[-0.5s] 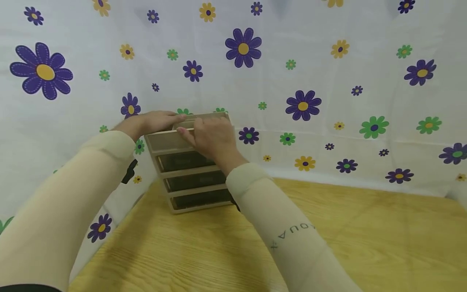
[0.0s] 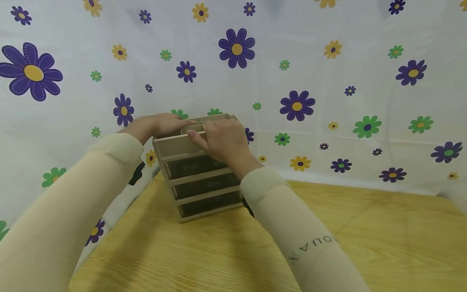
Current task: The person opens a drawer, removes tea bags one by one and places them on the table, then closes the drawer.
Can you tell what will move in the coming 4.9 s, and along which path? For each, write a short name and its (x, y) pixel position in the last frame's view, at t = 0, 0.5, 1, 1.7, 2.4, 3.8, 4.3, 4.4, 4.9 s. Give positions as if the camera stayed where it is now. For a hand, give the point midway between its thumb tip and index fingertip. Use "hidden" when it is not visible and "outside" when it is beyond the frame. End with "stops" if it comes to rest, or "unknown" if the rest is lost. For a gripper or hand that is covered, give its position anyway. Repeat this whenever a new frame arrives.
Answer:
beige three-drawer organizer: (201, 169) (226, 175) (263, 177) (309, 179) (317, 181) (307, 173) (306, 167) (307, 168) (310, 161)
left hand: (186, 126) (211, 127) (241, 135) (272, 145) (277, 149) (266, 121) (259, 134) (260, 135) (266, 140)
right hand: (198, 137) (236, 136) (287, 131) (323, 113) (293, 159) (313, 159) (329, 152) (335, 149) (339, 140)

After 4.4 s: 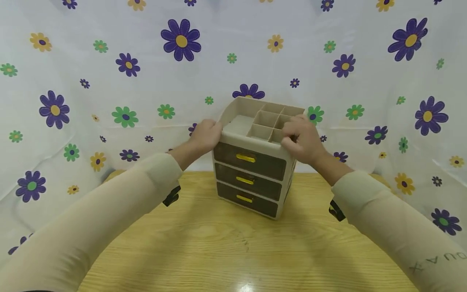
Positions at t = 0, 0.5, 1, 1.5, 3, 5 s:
beige three-drawer organizer: (257, 160) (260, 153) (257, 148) stops
translucent drawer with yellow handle: (248, 160) (248, 160) (248, 160) (248, 160) (255, 151) (261, 175)
right hand: (280, 140) (285, 131) (282, 127) (273, 128) (247, 148) (249, 181)

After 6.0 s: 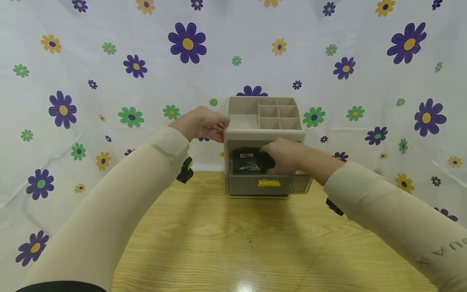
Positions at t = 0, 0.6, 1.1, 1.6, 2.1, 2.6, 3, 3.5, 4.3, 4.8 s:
black tea bag: (269, 161) (268, 158) (276, 146) (314, 111) (321, 158) (320, 180) (320, 196) (318, 189) (316, 174) (314, 172)
right hand: (256, 163) (261, 157) (265, 145) (304, 117) (308, 159) unknown

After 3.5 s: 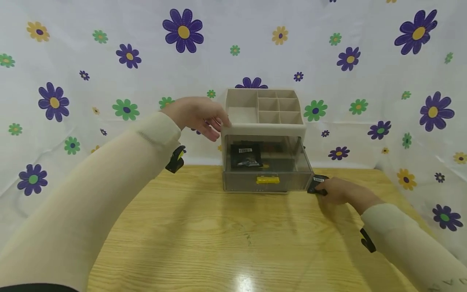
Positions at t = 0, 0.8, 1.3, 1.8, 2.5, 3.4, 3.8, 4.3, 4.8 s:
black tea bag: (318, 185) (316, 170) stops
black tea bag: (246, 156) (246, 156) (246, 156) (246, 156) (245, 156) (251, 149) (289, 123) (334, 128) (334, 171)
right hand: (304, 191) (295, 184) (293, 178) (302, 130) (241, 162) (249, 156) (283, 128) (325, 130) (326, 169)

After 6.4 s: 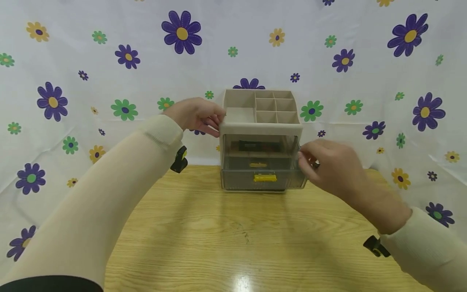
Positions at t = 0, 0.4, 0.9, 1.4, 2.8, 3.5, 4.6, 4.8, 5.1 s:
translucent drawer with yellow handle: (264, 171) (264, 171) (263, 170) (259, 160) (259, 144) stops
right hand: (288, 157) (264, 178) (263, 180) (254, 167) (258, 147) (248, 162) stops

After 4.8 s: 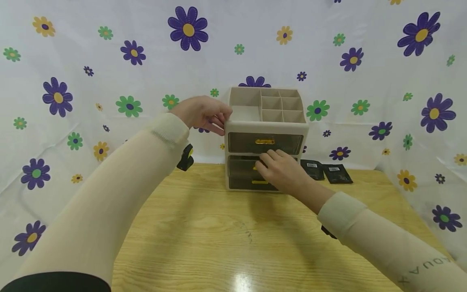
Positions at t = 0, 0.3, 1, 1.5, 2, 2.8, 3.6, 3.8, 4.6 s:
translucent drawer with yellow handle: (261, 168) (262, 168) (261, 173) (263, 181) (264, 192) stops
black and red tea bag: hidden hidden hidden (276, 167) (276, 167) (278, 173) (271, 169) (270, 167) (301, 162)
right hand: (250, 163) (251, 162) (254, 168) (257, 180) (254, 193) (262, 177) (264, 174) (264, 172) (292, 158)

